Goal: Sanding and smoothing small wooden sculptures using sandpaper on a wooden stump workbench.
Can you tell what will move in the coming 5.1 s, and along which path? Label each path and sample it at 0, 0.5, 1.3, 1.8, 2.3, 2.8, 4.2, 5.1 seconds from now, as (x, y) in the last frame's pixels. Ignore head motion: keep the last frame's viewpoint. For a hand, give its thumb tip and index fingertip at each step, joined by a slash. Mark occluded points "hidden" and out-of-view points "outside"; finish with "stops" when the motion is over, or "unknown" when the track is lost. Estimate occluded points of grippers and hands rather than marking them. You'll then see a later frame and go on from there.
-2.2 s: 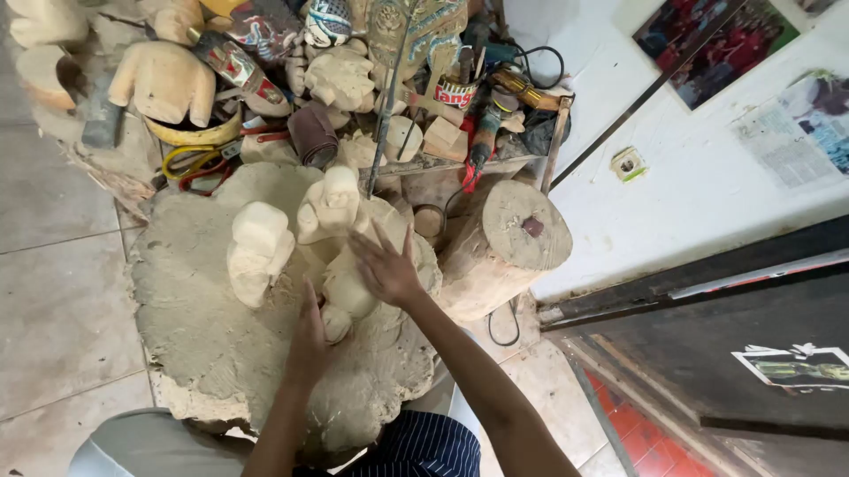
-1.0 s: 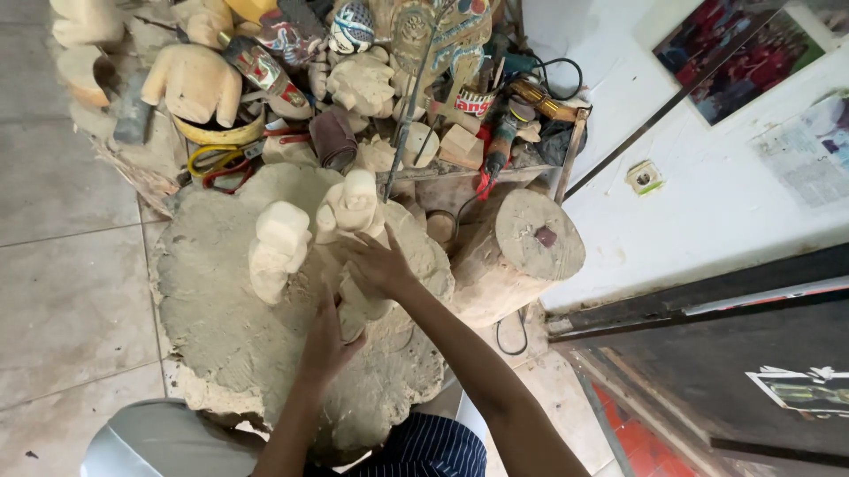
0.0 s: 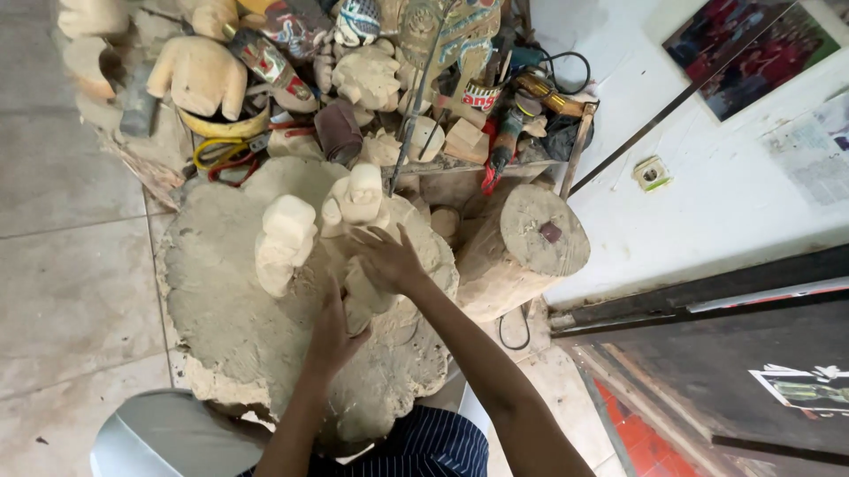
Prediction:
small carved wooden figurine: (367, 289) (369, 289) (374, 279) (371, 284) (366, 287) (368, 295) (373, 274) (379, 275)
left hand: (370, 325)/(332, 272) (369, 323)/(330, 269) (380, 324)/(332, 264) (380, 327)/(334, 265) (372, 324)/(330, 267) (373, 326)/(333, 272) (401, 309)/(389, 253) (391, 317)/(380, 265)
right hand: (360, 258)/(344, 241) (365, 257)/(352, 231) (393, 266)/(375, 249) (362, 300)/(348, 273) (362, 272)/(348, 251) (348, 277)/(345, 268) (433, 261)/(414, 251) (431, 265)/(415, 253)

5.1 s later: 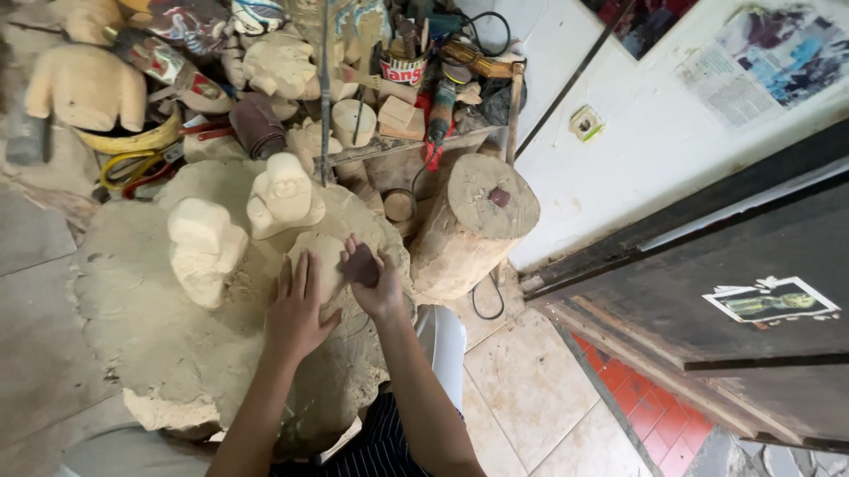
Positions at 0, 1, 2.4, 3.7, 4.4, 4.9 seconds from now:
small carved wooden figurine: (317, 265) (320, 285) (309, 275) (305, 289) (310, 286) (311, 283)
dark brown sandpaper piece: (361, 266) (365, 292) (354, 282) (373, 283) (317, 284) (317, 287)
left hand: (339, 305)/(316, 254) (320, 326)/(274, 288) (320, 258)/(295, 223) (267, 274)/(266, 259) (280, 280)/(273, 267) (285, 282)/(277, 268)
right hand: (374, 246)/(355, 237) (371, 271)/(364, 265) (358, 278)/(351, 260) (374, 271)/(381, 260) (318, 293)/(314, 278) (312, 295)/(303, 284)

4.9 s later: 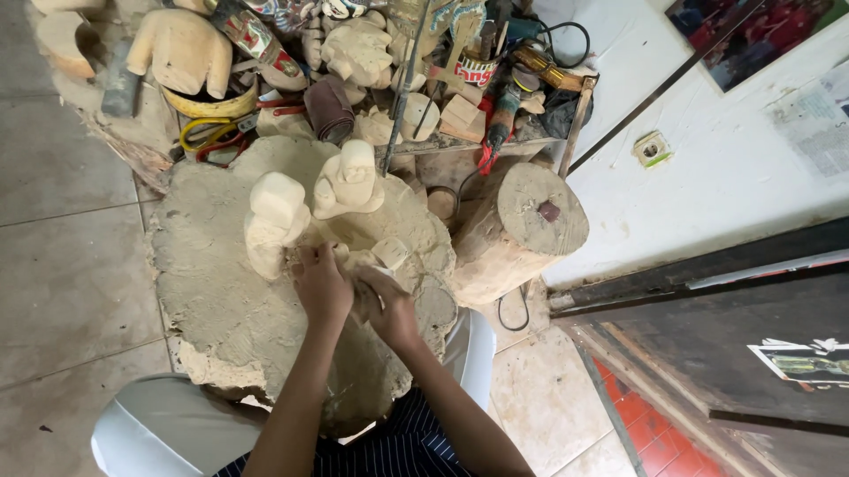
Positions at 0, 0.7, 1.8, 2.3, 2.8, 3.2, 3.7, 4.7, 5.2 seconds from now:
small carved wooden figurine: (362, 269) (363, 275) (360, 274) (361, 279) (366, 288) (363, 282) (357, 248) (360, 263) (363, 261)
dark brown sandpaper piece: (371, 274) (376, 270) (385, 273) (389, 284) (411, 297) (422, 295) (426, 297) (387, 251) (398, 254)
left hand: (339, 264)/(332, 249) (330, 263)/(329, 240) (329, 261)/(324, 238) (335, 251)/(330, 238) (359, 280)/(356, 247) (359, 310)/(361, 268) (364, 256)/(333, 232) (337, 253)/(333, 251) (339, 254)/(330, 248)
right hand: (365, 282)/(359, 269) (362, 286)/(360, 271) (387, 291)/(374, 278) (391, 300)/(381, 284) (425, 297)/(421, 298) (438, 299)/(430, 294) (432, 292)/(427, 288) (388, 265)/(377, 249) (395, 267)/(380, 250)

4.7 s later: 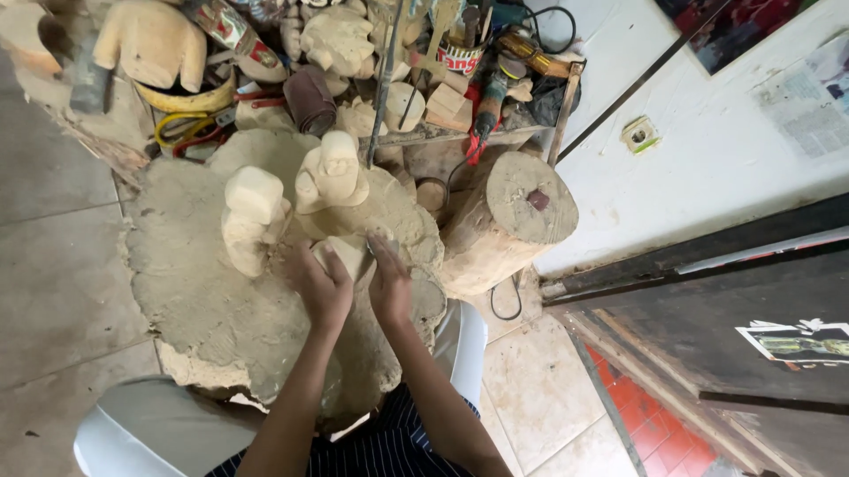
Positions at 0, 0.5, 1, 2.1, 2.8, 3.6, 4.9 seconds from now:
dark brown sandpaper piece: (375, 245) (387, 247) (387, 243) (358, 268) (395, 225) (364, 253) (356, 259)
right hand: (377, 259)/(365, 243) (384, 261)/(368, 244) (379, 256)/(364, 238) (373, 263)/(357, 254) (401, 236)/(394, 222) (377, 263)/(360, 249) (368, 263)/(354, 250)

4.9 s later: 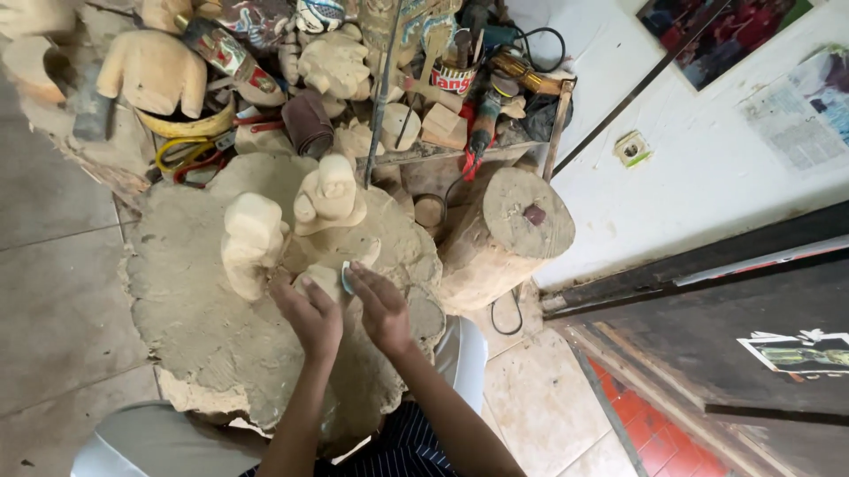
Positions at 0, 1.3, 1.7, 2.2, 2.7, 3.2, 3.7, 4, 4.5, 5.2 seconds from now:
small carved wooden figurine: (334, 277) (333, 276) (335, 283) (336, 284) (338, 275) (358, 293) (365, 289) (344, 292) stops
dark brown sandpaper piece: (350, 278) (347, 280) (390, 252) (398, 252) (400, 270) (402, 287) (400, 273) (371, 278) (369, 282) (349, 276)
left hand: (305, 278)/(301, 274) (307, 277)/(302, 269) (312, 282)/(309, 277) (311, 282)/(307, 277) (304, 280)/(298, 275) (296, 300)/(307, 291) (344, 297)/(333, 279) (336, 295)/(310, 286) (376, 342)/(334, 258) (371, 334)/(319, 262)
right hand: (362, 282)/(348, 269) (365, 270)/(353, 260) (396, 253)/(390, 249) (396, 255)/(402, 253) (406, 268)/(407, 269) (405, 281)/(401, 285) (401, 278)/(395, 284) (372, 276)/(372, 280) (374, 293)/(365, 278) (359, 288)/(344, 275)

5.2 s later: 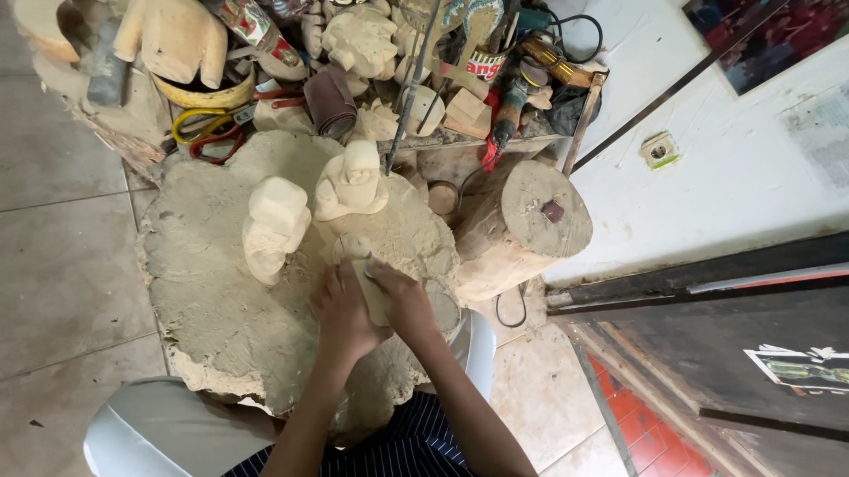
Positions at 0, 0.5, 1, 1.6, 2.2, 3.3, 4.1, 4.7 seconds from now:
dark brown sandpaper piece: (371, 270) (373, 268) (376, 271) (378, 272) (375, 269) (375, 266) (388, 298) (387, 292)
right hand: (380, 283)/(366, 269) (382, 281)/(366, 269) (386, 291)/(372, 275) (385, 291)/(373, 280) (384, 284)/(369, 272) (384, 281)/(369, 269) (403, 313)/(385, 301) (402, 306)/(385, 296)

